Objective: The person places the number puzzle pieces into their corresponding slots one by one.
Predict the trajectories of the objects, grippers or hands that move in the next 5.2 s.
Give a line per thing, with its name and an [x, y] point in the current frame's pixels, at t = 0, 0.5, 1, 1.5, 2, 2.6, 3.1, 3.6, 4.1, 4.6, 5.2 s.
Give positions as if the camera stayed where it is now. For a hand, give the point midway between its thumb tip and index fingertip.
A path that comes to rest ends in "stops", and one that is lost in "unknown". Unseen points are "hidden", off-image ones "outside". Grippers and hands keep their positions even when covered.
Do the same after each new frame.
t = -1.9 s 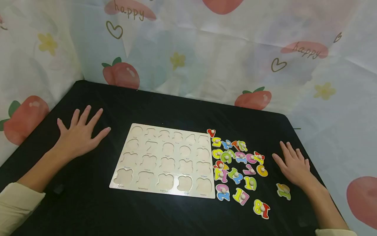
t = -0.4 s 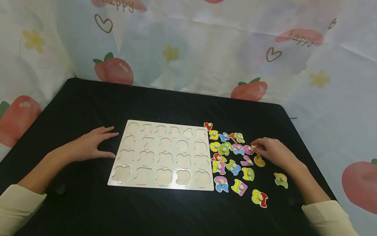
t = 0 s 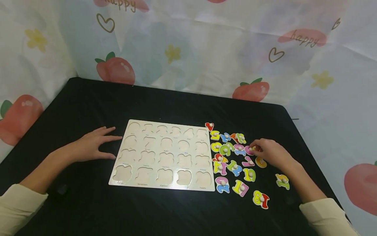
pink number 0 puzzle piece: [250, 150] [250, 148] [245, 142] [230, 140] [214, 137] [201, 135] [192, 131] [179, 127] [169, 127] [152, 127] [135, 127]
right hand: [257, 150] [257, 148] [251, 142] [236, 139] [221, 138] [207, 135] [198, 131] [185, 127] [175, 127] [159, 126] [142, 125]

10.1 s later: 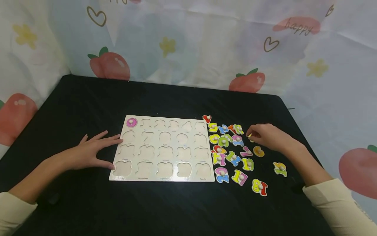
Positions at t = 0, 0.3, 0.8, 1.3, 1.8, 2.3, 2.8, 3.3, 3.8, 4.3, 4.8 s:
orange-red number 1 puzzle piece: [232, 128] [232, 128] [232, 128] [232, 128] [232, 128] [232, 128] [232, 128] [231, 127] [229, 127] [214, 125] [196, 123]
right hand: [254, 138] [254, 138] [256, 140] [258, 140] [258, 140] [256, 139] [242, 131] [239, 128] [236, 127] [221, 124] [202, 123]

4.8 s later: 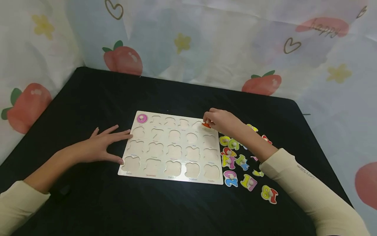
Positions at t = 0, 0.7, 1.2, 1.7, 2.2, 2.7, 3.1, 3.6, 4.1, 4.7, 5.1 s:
orange-red number 1 puzzle piece: [207, 124] [183, 125] [165, 122] [157, 121] stops
right hand: [213, 124] [189, 123] [171, 121] [163, 122] [162, 122] [172, 116] [195, 111] [218, 115] [236, 124] [242, 131] [241, 125]

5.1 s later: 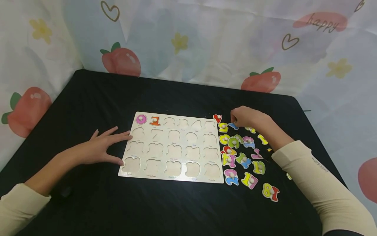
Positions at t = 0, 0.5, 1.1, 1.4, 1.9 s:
blue number 2 puzzle piece: [233, 125] [214, 119] [190, 121] [177, 122] [168, 122]
right hand: [240, 123] [221, 117] [196, 119] [183, 121] [176, 120]

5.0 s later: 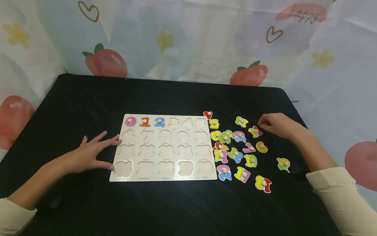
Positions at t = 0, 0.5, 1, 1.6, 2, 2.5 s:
green number 3 puzzle piece: [229, 134] [229, 134] [229, 134] [228, 134] [227, 129] [210, 125]
right hand: [265, 126] [262, 127] [246, 131] [234, 134] [233, 128] [219, 126]

